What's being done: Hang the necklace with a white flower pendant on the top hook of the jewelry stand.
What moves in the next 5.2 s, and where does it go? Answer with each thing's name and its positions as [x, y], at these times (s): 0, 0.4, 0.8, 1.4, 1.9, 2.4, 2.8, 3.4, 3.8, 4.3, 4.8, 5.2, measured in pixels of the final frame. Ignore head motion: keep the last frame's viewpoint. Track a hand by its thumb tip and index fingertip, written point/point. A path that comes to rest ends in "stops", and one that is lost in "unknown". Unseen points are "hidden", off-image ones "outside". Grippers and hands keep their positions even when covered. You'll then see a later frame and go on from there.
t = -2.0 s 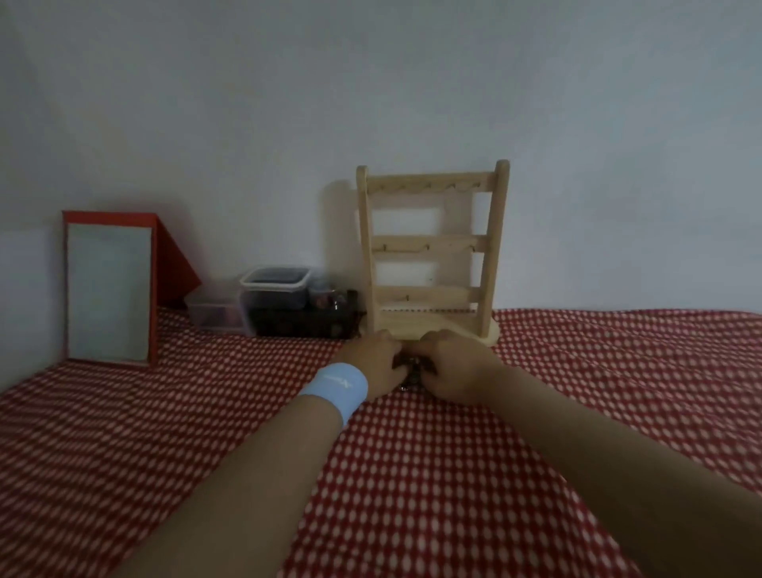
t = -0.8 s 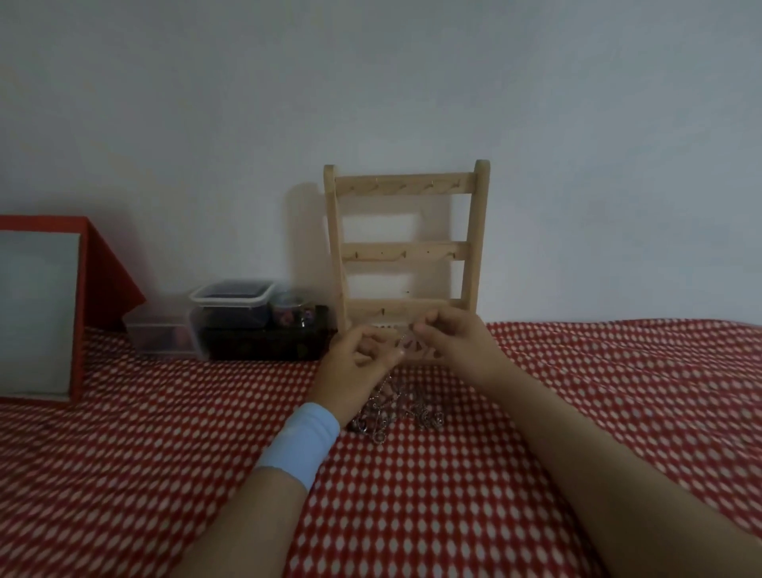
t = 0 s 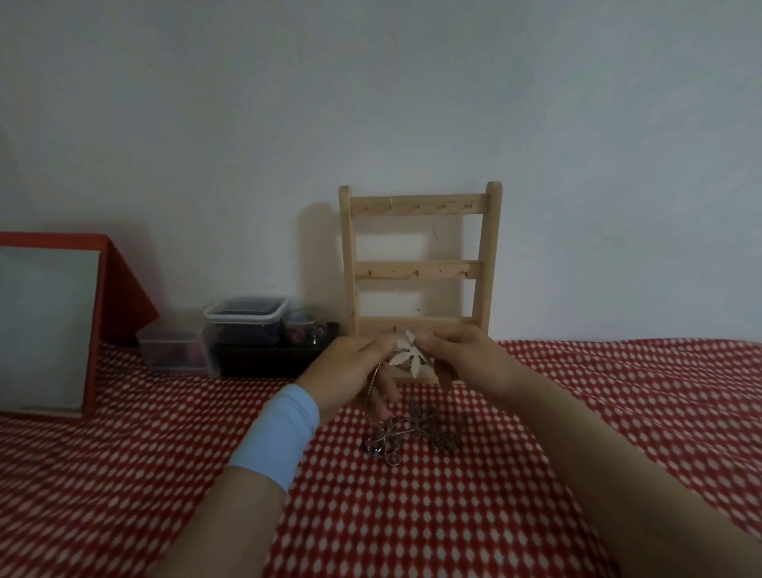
silver necklace with leaf-shaped flower pendant: [408, 355] [411, 336] [419, 340] [472, 328] [473, 398] [479, 417] stops
thin necklace with round ring pendant: [380, 447] [380, 447] [380, 447] [356, 434] [366, 423] [385, 384] [382, 365] [391, 367] [391, 370] [379, 380] [410, 355] [404, 359]
left hand: [394, 336]/[411, 353] [407, 353]/[416, 335] [388, 309]/[401, 314] [389, 364]/[370, 397] [426, 373]/[407, 407] [402, 340]/[414, 356] [383, 353]/[392, 365] [395, 358]/[407, 368] [393, 343]/[404, 362] [385, 347]/[386, 366] [409, 350]/[410, 355] [400, 351]/[416, 352]
right hand: [416, 335]/[419, 370] [427, 320]/[415, 331] [418, 332]/[412, 340] [462, 319]/[461, 324] [475, 401]/[464, 367] [415, 370]/[409, 380] [408, 364]/[413, 376] [420, 364]/[404, 355] [412, 364]/[409, 372] [411, 367]/[410, 370] [420, 338]/[408, 326] [415, 346]/[408, 326]

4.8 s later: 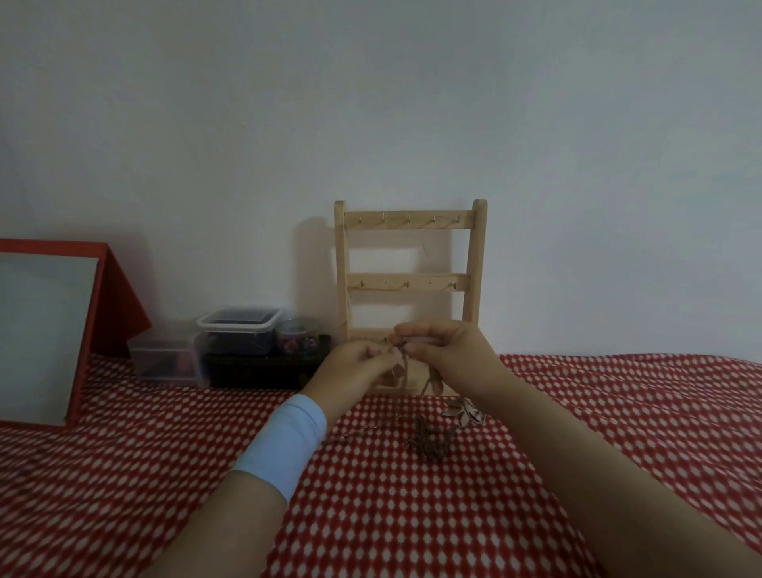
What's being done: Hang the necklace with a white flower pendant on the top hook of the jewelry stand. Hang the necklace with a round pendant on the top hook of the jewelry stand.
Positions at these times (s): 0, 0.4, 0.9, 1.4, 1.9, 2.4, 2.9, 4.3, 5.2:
thin necklace with round ring pendant: [400, 364] [394, 367] [369, 393] [400, 380] [385, 380] [388, 384] [383, 393] [402, 387] [393, 351]
left hand: [398, 357]/[400, 363] [390, 358]/[406, 359] [391, 353]/[397, 364] [374, 359]/[375, 368] [391, 366]/[392, 370] [399, 370]/[396, 373] [388, 364]/[392, 381] [395, 353]/[402, 361] [352, 331]/[351, 351]
right hand: [410, 345]/[398, 333] [405, 353]/[398, 333] [391, 380]/[390, 377] [401, 351]/[405, 362] [403, 350]/[393, 365] [402, 350]/[395, 367] [400, 369]/[397, 371] [406, 336]/[404, 365] [431, 342]/[452, 367]

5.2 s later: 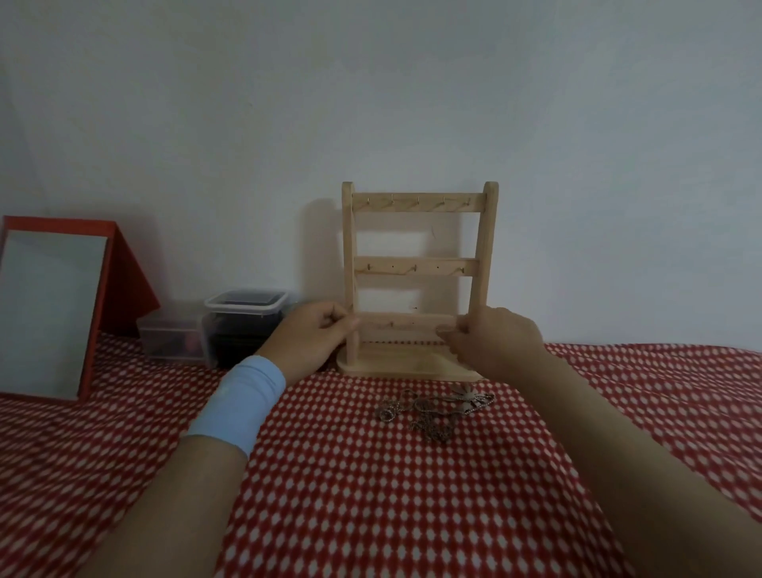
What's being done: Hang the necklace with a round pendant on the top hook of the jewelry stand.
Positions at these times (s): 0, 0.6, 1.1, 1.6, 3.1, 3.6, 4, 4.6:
thin necklace with round ring pendant: [399, 334] [337, 413] [350, 461] [344, 462] [373, 362] [310, 367] [353, 379] [382, 372]
left hand: [358, 313]/[357, 333] [336, 412]/[314, 417] [317, 384]/[320, 379] [294, 401]/[288, 383] [351, 310]/[355, 317] [276, 263]/[276, 277] [347, 291]/[369, 287] [385, 283]/[387, 301]
right hand: [437, 326]/[458, 352] [435, 322]/[429, 349] [392, 373]/[379, 379] [419, 403]/[429, 403] [376, 337]/[366, 368] [385, 365]/[387, 367] [385, 307]/[381, 334] [381, 272]/[373, 293]

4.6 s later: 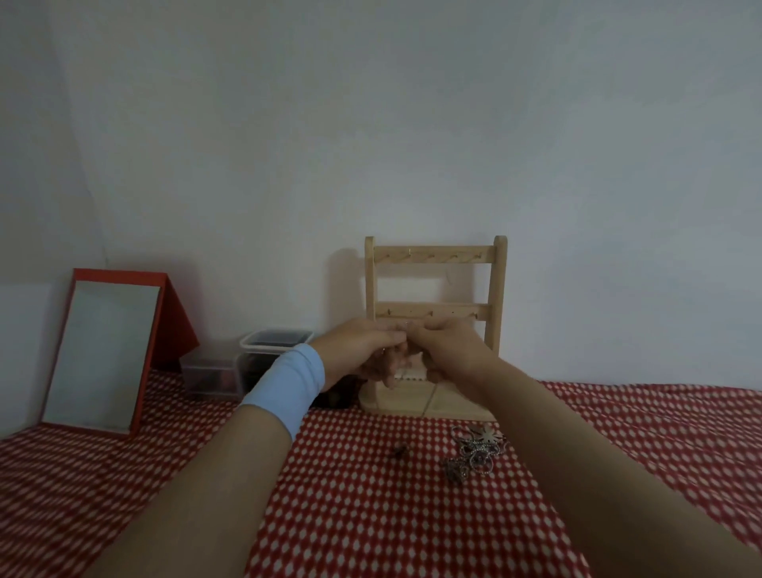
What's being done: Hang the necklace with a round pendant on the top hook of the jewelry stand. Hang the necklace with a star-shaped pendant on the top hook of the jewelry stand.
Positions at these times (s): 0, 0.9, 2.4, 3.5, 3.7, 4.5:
silver necklace with leaf-shaped flower pendant: [480, 447] [480, 447] [480, 447] [475, 441] [463, 395] [456, 371]
thin necklace with round ring pendant: [402, 417] [412, 307] [408, 335] [413, 340] stops
left hand: [404, 334]/[406, 351] [376, 255]/[378, 265] [403, 357]/[410, 364] [447, 429]/[452, 433] [449, 404]/[462, 394] [452, 399]/[455, 402]
right hand: [401, 323]/[394, 342] [431, 256]/[430, 269] [408, 349]/[405, 348] [476, 440]/[471, 428] [452, 412]/[468, 414] [457, 339]/[448, 357]

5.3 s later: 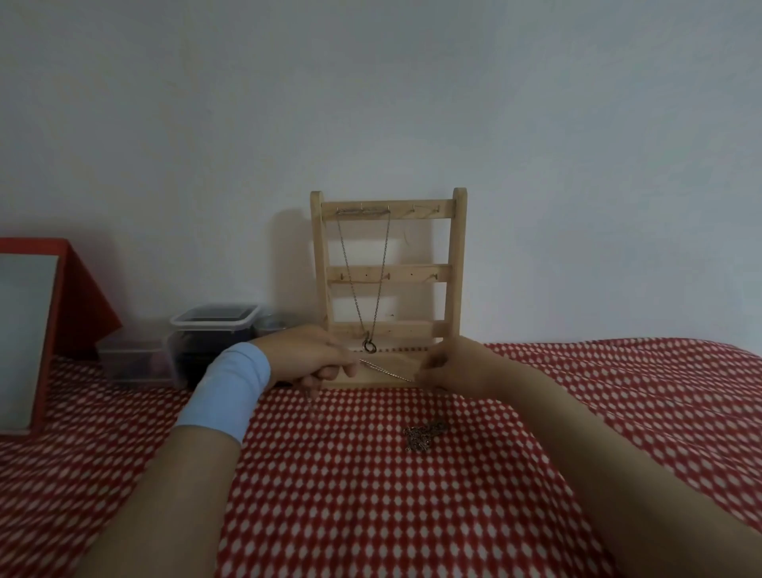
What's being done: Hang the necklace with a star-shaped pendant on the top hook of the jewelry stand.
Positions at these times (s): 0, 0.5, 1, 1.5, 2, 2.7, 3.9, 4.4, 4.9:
silver necklace with leaf-shaped flower pendant: [393, 373] [436, 398] [431, 379] [416, 367] [429, 384] [410, 337] [400, 285] [396, 310] [391, 310]
left hand: [357, 354]/[353, 380] [374, 348]/[369, 364] [339, 285]/[330, 307] [264, 249]/[270, 254] [409, 318]/[411, 289] [389, 226]/[366, 249] [357, 209]/[356, 225] [386, 265]/[376, 281] [383, 262]/[378, 294]
right hand: [414, 376]/[421, 383] [398, 338]/[392, 350] [420, 308]/[419, 329] [416, 314]/[432, 343] [417, 280]/[405, 275] [421, 215]/[430, 235] [428, 213]/[420, 229] [399, 267]/[398, 280] [396, 271]/[388, 286]

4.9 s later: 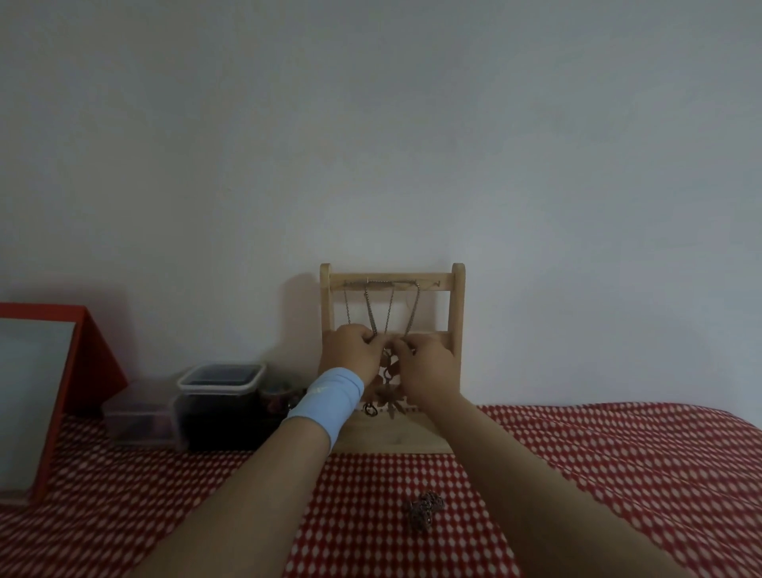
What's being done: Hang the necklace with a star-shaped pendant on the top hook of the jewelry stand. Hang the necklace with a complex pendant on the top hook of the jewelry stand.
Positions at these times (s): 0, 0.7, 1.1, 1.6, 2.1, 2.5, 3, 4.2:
long dark metal chain necklace: [421, 510] [421, 510] [419, 504] [400, 479] [367, 486] [379, 499] [384, 482] [387, 472]
left hand: [386, 332]/[381, 362] [376, 357]/[374, 370] [412, 485]/[402, 487] [404, 430]/[410, 449] [381, 440]/[390, 443] [349, 456]/[342, 470] [385, 516]/[373, 489] [376, 468]/[371, 486]
right hand: [398, 340]/[391, 353] [405, 357]/[404, 373] [430, 512]/[423, 493] [403, 415]/[401, 438] [417, 399]/[421, 410] [433, 474]/[439, 464] [383, 512]/[384, 490] [379, 426]/[375, 442]

